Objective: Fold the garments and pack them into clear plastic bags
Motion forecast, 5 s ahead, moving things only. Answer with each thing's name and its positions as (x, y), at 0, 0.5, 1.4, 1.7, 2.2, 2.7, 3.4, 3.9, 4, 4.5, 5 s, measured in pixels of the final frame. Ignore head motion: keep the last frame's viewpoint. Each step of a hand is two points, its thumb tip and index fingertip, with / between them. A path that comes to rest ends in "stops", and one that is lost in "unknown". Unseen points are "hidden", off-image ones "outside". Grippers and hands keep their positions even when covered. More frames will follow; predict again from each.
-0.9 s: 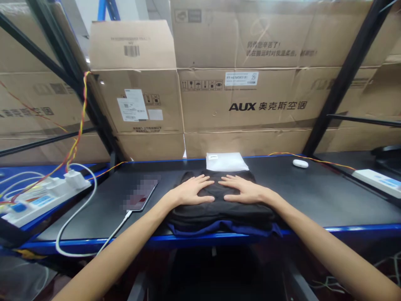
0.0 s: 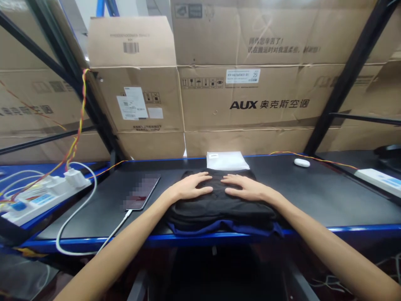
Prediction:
black underwear: (219, 194) (221, 193) (222, 194) (221, 197) (221, 195) (219, 191) (213, 193) (226, 194) (227, 195) (227, 191) (230, 188)
left hand: (212, 190)/(213, 177) (205, 172)/(208, 167) (200, 187)/(206, 186) (191, 197)/(195, 192) (182, 188)/(181, 192) (183, 184)/(180, 181) (178, 182)/(172, 183) (214, 193)/(219, 188) (217, 197)/(224, 193) (212, 185)/(206, 187) (207, 185)/(203, 184)
right hand: (227, 192)/(221, 181) (240, 172)/(238, 171) (246, 190)/(240, 188) (256, 197)/(250, 193) (259, 193)/(260, 198) (251, 190)/(257, 185) (211, 204)/(206, 190) (224, 197)/(215, 188) (232, 191)/(224, 185) (239, 189)/(233, 182) (251, 187)/(245, 177)

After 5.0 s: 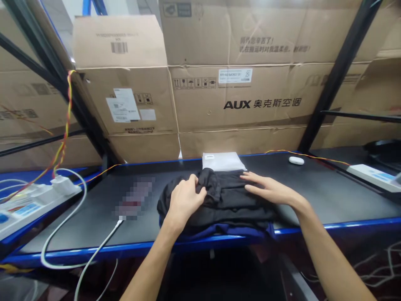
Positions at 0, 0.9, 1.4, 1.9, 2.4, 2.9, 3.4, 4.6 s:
black underwear: (226, 189) (235, 191) (235, 191) (235, 191) (236, 192) (235, 191) (236, 193) (213, 183)
clear plastic bag with label: (222, 161) (222, 161) (222, 161) (222, 161) (219, 164) (211, 169) (209, 170) (212, 167)
left hand: (202, 187)/(198, 186) (223, 200)/(222, 185) (207, 196)/(207, 187) (212, 179)/(215, 174) (207, 177)/(212, 174) (201, 184)/(211, 180) (203, 177)/(205, 181) (202, 179)/(209, 177)
right hand: (246, 188)/(240, 177) (242, 189)/(235, 175) (236, 199)/(229, 184) (237, 199)/(228, 184) (242, 205)/(231, 183) (246, 204)/(230, 190) (244, 197)/(231, 190) (217, 190)/(207, 183)

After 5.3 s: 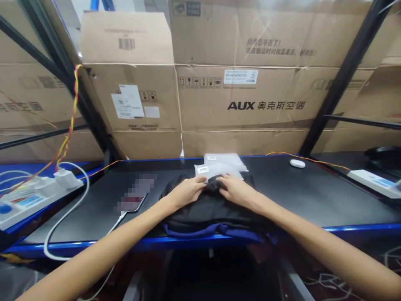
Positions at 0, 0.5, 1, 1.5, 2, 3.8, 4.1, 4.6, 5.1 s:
black underwear: (217, 184) (215, 182) (213, 178) (213, 176) (210, 174) (209, 174) (208, 174) (206, 172) (183, 162)
clear plastic bag with label: (217, 171) (214, 173) (212, 174) (213, 174) (211, 173) (211, 175) (209, 175) (204, 172) (181, 164)
left hand: (203, 189)/(208, 190) (203, 190)/(205, 191) (203, 190)/(205, 192) (203, 190)/(205, 192) (194, 180)/(199, 177) (188, 182)/(186, 184) (186, 183)/(189, 178) (195, 177)/(202, 168) (188, 170)/(183, 163)
right hand: (220, 189)/(215, 184) (211, 187)/(213, 180) (214, 182)/(210, 178) (215, 185)/(211, 183) (228, 182)/(221, 180) (235, 185)/(229, 187) (235, 184)/(229, 187) (229, 186)/(222, 183) (226, 194)/(220, 187)

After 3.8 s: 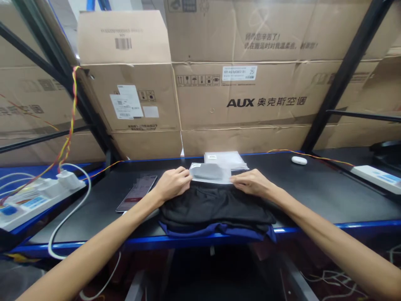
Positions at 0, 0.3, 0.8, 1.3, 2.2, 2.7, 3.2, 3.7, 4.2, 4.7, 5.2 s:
black underwear: (209, 172) (208, 173) (206, 171) (183, 161) (180, 160) stops
clear plastic bag with label: (211, 173) (209, 173) (204, 170) (181, 163) stops
left hand: (188, 181)/(187, 183) (186, 182)/(189, 176) (195, 176)/(203, 167) (189, 169)/(184, 162) (206, 198)/(212, 180) (205, 186)/(210, 179) (202, 177)/(203, 177) (199, 175)/(203, 176) (197, 190)/(201, 192) (190, 199)/(189, 199) (182, 197)/(181, 202)
right hand: (235, 183)/(229, 185) (235, 183)/(230, 186) (229, 185)/(223, 181) (226, 192)/(220, 186) unknown

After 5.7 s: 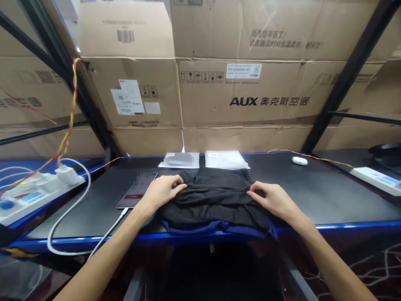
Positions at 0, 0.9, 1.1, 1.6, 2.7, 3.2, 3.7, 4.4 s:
black underwear: (216, 194) (209, 195) (209, 192) (232, 197) (239, 191) (246, 197) (237, 192) (237, 192)
left hand: (185, 185)/(182, 186) (174, 183)/(169, 183) (187, 175)/(185, 173) (227, 207)/(224, 203) (227, 180)/(225, 168) (261, 213)/(263, 206) (207, 201)/(207, 183) (217, 178)/(217, 169)
right hand: (249, 192)/(252, 195) (206, 211)/(200, 194) (219, 202)/(212, 190) (244, 194)/(237, 185) (271, 188)/(263, 179) (269, 190)/(260, 184) (238, 204)/(225, 186) (237, 206)/(226, 188)

